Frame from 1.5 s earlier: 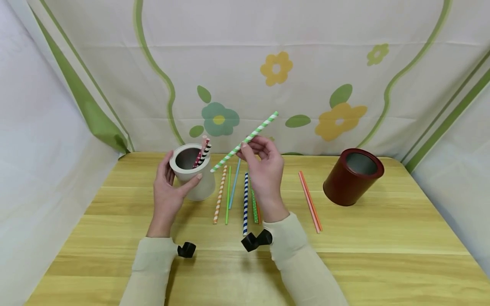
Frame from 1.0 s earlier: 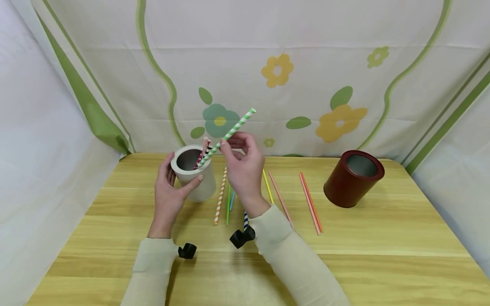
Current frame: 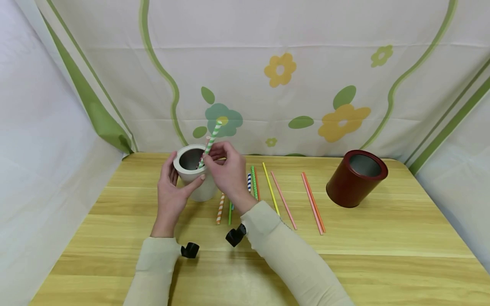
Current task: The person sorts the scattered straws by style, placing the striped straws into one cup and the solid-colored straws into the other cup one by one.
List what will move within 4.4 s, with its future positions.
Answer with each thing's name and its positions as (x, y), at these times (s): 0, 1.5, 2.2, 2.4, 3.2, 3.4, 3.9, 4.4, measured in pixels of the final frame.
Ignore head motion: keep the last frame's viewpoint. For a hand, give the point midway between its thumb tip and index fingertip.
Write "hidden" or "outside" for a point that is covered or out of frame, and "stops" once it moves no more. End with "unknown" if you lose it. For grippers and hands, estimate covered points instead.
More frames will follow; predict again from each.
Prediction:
green straw with white dots: (254, 185) (254, 185) (254, 185) (254, 185) (254, 185) (258, 195) stops
right hand: (205, 152) (202, 154) (224, 166) (235, 174) (254, 189) (254, 191) (255, 192) (255, 195)

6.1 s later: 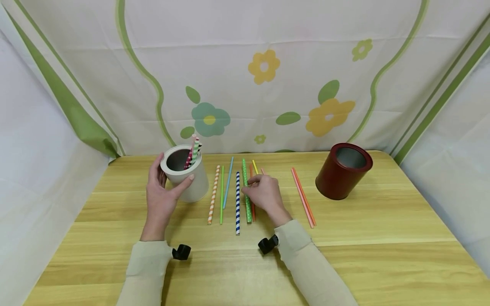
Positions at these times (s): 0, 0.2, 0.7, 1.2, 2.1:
green straw with white dots: (247, 191) (247, 188) (250, 175) (255, 166) (264, 155)
right hand: (245, 187) (245, 184) (248, 173) (252, 164) (259, 156)

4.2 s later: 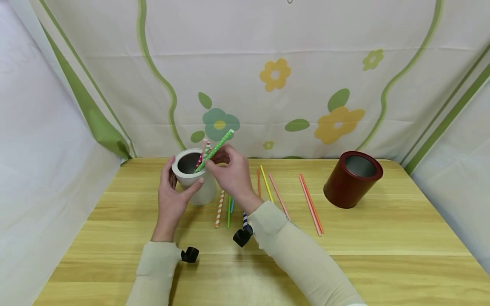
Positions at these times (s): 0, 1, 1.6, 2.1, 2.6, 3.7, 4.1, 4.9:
green straw with white dots: (212, 154) (209, 153) (209, 158) (208, 160) (201, 168) stops
blue and white striped straw: (245, 219) (245, 219) (245, 219) (245, 219) (245, 219) (245, 219) (245, 219) (244, 208)
right hand: (207, 157) (202, 157) (202, 159) (203, 161) (203, 162) (240, 185) (242, 190) (243, 199)

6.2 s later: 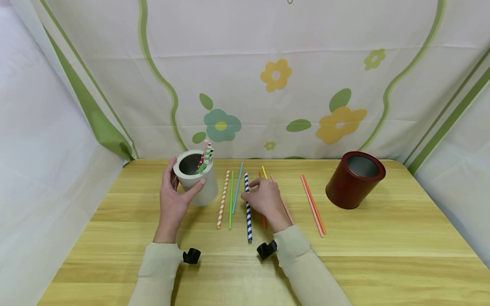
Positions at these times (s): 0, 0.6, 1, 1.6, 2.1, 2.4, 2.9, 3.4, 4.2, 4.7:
blue and white striped straw: (248, 207) (250, 196) (249, 184) (253, 174) (255, 166) (257, 162) (245, 153) (227, 152) (206, 156) (204, 162)
right hand: (246, 192) (250, 180) (254, 171) (260, 165) (264, 159) (266, 156) (252, 149) (232, 148) (206, 152) (203, 159)

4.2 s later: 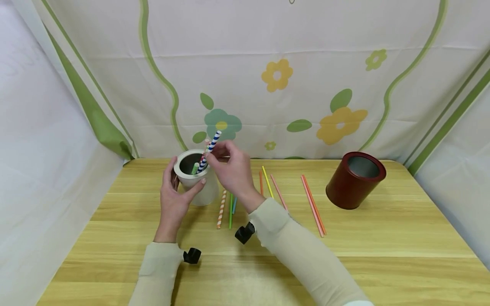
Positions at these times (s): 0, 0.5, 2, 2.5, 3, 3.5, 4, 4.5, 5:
orange and white striped straw: (224, 200) (224, 200) (224, 200) (223, 199) (226, 199) (226, 200) (228, 200) (231, 192) (236, 177)
right hand: (207, 152) (204, 158) (224, 185) (223, 193) (226, 195) (225, 197) (226, 195) (229, 186) (236, 172)

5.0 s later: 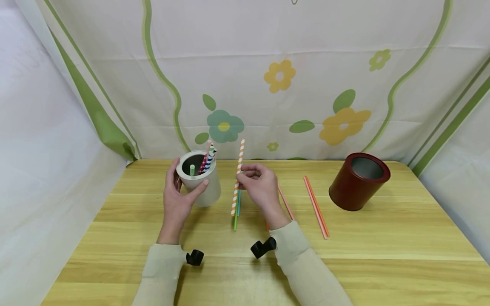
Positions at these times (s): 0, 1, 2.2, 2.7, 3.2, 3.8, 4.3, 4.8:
orange and white striped straw: (238, 178) (230, 146) (209, 158) (207, 159) (208, 161) (205, 167) stops
right hand: (238, 173) (228, 149) (205, 163) (204, 163) (204, 164) (204, 165) (245, 170) (355, 157)

